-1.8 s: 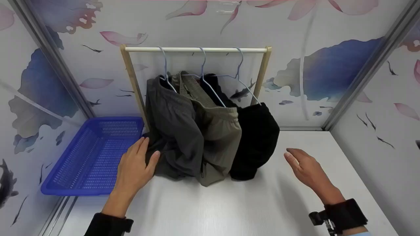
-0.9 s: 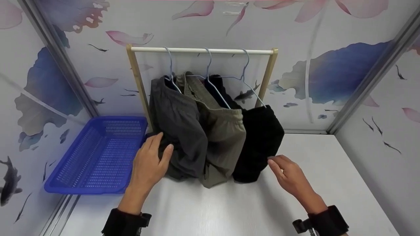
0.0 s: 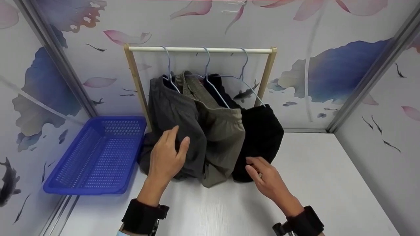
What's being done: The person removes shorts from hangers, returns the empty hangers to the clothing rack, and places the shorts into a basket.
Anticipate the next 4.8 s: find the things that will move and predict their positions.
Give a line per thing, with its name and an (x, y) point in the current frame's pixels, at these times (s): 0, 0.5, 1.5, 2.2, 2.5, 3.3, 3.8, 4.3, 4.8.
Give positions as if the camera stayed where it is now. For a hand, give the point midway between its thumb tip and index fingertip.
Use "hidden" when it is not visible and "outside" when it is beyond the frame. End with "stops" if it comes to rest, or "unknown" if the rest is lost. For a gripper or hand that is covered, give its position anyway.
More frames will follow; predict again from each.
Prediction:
dark gray shorts: (174, 125) (174, 125) (165, 127) (164, 127) (161, 127) (168, 125) (168, 131) (169, 137) (171, 144)
light blue wire hanger: (171, 81) (171, 81) (171, 81) (168, 81) (167, 82) (160, 78) (154, 82) (155, 94) (158, 105)
left hand: (187, 133) (192, 129) (194, 120) (188, 120) (186, 122) (173, 121) (164, 129) (163, 141) (160, 152)
right hand: (250, 164) (236, 165) (230, 167) (229, 167) (229, 166) (227, 165) (229, 167) (228, 168) (227, 171)

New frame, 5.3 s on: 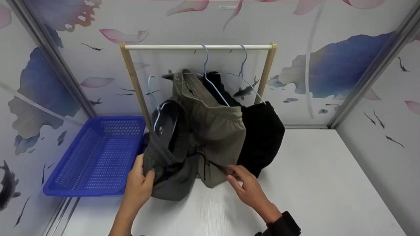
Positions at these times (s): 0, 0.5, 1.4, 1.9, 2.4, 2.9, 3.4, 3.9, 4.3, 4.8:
dark gray shorts: (170, 152) (169, 160) (171, 169) (174, 173) (176, 174) (179, 179) (190, 181) (194, 178) (195, 178) (197, 180)
light blue wire hanger: (159, 114) (167, 122) (182, 139) (191, 144) (191, 149) (191, 154) (201, 152) (207, 146) (208, 146) (208, 152)
left hand: (156, 161) (155, 168) (152, 178) (152, 173) (148, 171) (145, 175) (158, 169) (159, 151) (171, 153) (175, 160)
right hand: (230, 172) (232, 169) (238, 165) (239, 164) (240, 162) (237, 159) (248, 161) (254, 161) (255, 162) (256, 164)

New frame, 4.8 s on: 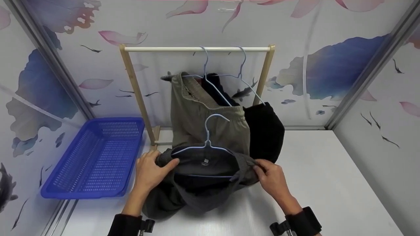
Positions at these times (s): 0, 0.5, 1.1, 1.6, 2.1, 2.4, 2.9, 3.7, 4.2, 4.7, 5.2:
light blue wire hanger: (207, 153) (208, 156) (212, 161) (214, 155) (215, 150) (216, 150) (216, 149) (215, 152) (215, 153) (215, 156) (218, 158)
left hand: (175, 162) (172, 162) (175, 164) (180, 155) (179, 146) (180, 148) (179, 148) (172, 151) (166, 153) (165, 154) (164, 156)
right hand: (256, 164) (253, 162) (237, 167) (239, 160) (239, 155) (240, 155) (240, 152) (239, 154) stops

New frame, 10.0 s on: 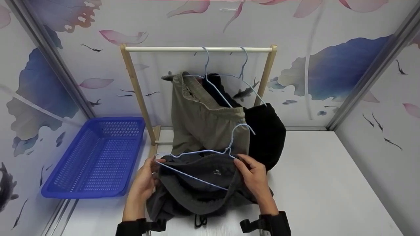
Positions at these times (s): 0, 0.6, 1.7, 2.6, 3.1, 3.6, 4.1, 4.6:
light blue wire hanger: (224, 162) (220, 164) (217, 169) (214, 171) (208, 170) (203, 170) (200, 170) (196, 169)
left hand: (164, 159) (167, 152) (211, 157) (210, 164) (205, 164) (200, 164) (196, 163) (193, 161)
right hand: (238, 158) (235, 161) (229, 165) (229, 165) (231, 164) (231, 164) (234, 163) (236, 163)

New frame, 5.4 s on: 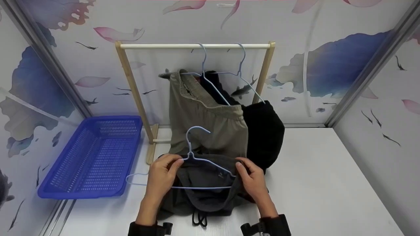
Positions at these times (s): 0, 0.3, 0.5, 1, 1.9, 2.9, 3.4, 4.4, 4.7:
light blue wire hanger: (190, 167) (189, 167) (187, 166) (186, 166) (184, 165) (183, 164) (183, 165) (188, 162) (188, 162)
left hand: (186, 159) (185, 159) (184, 159) (182, 159) (180, 158) (179, 159) (179, 159) (161, 165) (156, 168)
right hand: (239, 161) (241, 161) (242, 161) (245, 161) (249, 164) (245, 162) (244, 165) (247, 163) (247, 163)

